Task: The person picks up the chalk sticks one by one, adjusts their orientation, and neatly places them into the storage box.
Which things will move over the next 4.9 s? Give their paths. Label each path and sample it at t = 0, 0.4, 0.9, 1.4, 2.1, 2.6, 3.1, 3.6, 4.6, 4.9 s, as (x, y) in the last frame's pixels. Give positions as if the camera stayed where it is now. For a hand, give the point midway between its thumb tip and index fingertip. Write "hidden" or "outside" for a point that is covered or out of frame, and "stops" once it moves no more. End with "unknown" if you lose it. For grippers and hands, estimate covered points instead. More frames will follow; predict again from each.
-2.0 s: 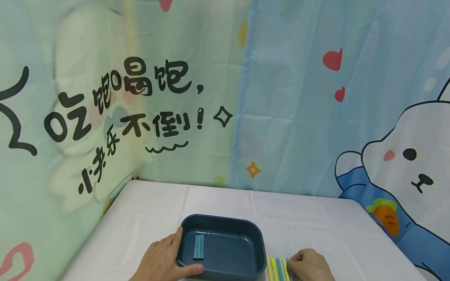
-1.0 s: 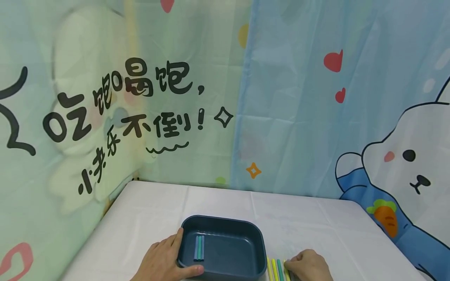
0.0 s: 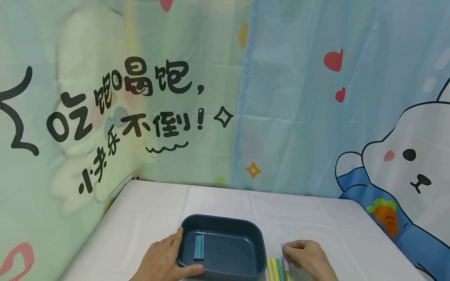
light purple chalk stick: (285, 257) (272, 245) (248, 241) (231, 241) (213, 242) (208, 244) stops
right hand: (295, 242) (283, 231) (262, 227) (244, 227) (228, 229) (225, 231) (223, 232) (224, 232) (248, 225) (262, 223)

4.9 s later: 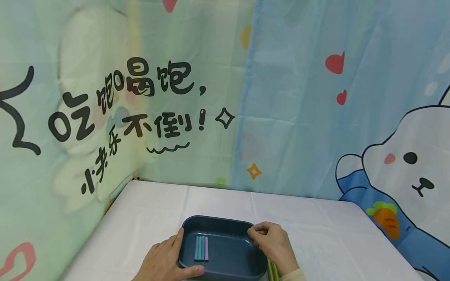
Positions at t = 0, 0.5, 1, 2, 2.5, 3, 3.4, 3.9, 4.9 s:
pale yellow chalk stick: (286, 271) (286, 271) (286, 271) (286, 271) (287, 272) (288, 269) (284, 261) (266, 247) (227, 240)
right hand: (263, 225) (277, 229) (290, 240) (297, 258) (297, 258) (298, 254) (294, 245) (279, 230) (242, 225)

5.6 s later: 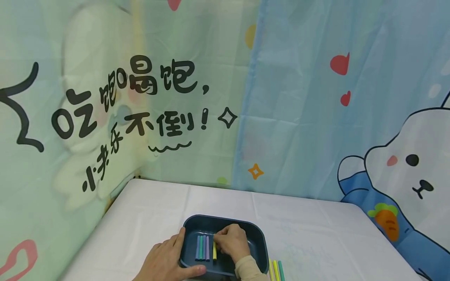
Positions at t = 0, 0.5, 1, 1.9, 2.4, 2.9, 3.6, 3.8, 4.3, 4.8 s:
right hand: (231, 232) (229, 235) (228, 233) (241, 229) (264, 233) (291, 246) (297, 268) (295, 267) (292, 267) (291, 267)

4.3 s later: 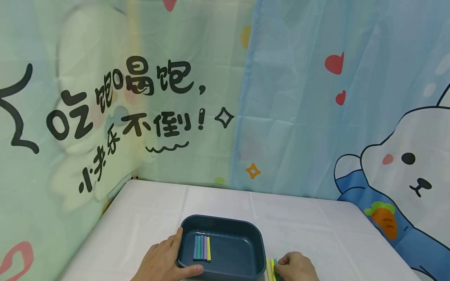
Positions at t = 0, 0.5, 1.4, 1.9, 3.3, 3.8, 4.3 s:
green chalk stick: (278, 270) (278, 270) (272, 253) (251, 244) (214, 247) (213, 250) (213, 250)
right hand: (289, 261) (289, 261) (283, 240) (265, 232) (230, 235) stops

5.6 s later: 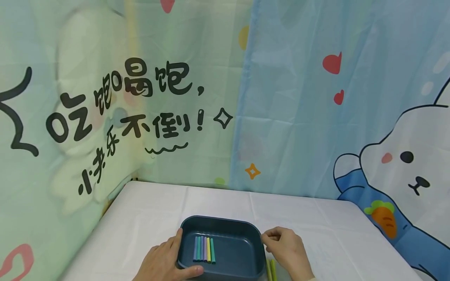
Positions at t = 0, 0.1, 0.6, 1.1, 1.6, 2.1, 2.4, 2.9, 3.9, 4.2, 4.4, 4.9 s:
bright yellow chalk stick: (274, 271) (274, 271) (274, 271) (274, 271) (274, 272) (276, 270) (277, 267) (275, 258) (246, 242) (237, 244) (233, 246) (223, 248)
right hand: (275, 231) (279, 233) (288, 248) (286, 256) (286, 257) (288, 256) (289, 251) (285, 242) (260, 227) (252, 229) (249, 231) (239, 233)

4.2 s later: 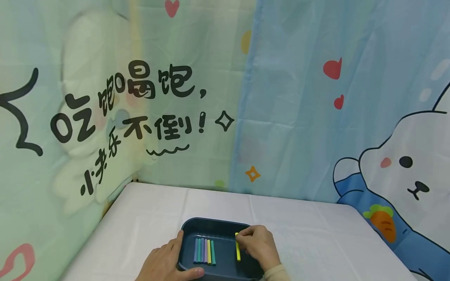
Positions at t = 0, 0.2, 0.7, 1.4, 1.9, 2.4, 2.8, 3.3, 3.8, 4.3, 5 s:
bright yellow chalk stick: (238, 247) (233, 248) (223, 250) (216, 253) stops
right hand: (252, 232) (249, 233) (240, 235) (232, 237) (232, 237) (234, 235) (239, 232) (257, 230) (278, 231) (282, 243) (280, 257)

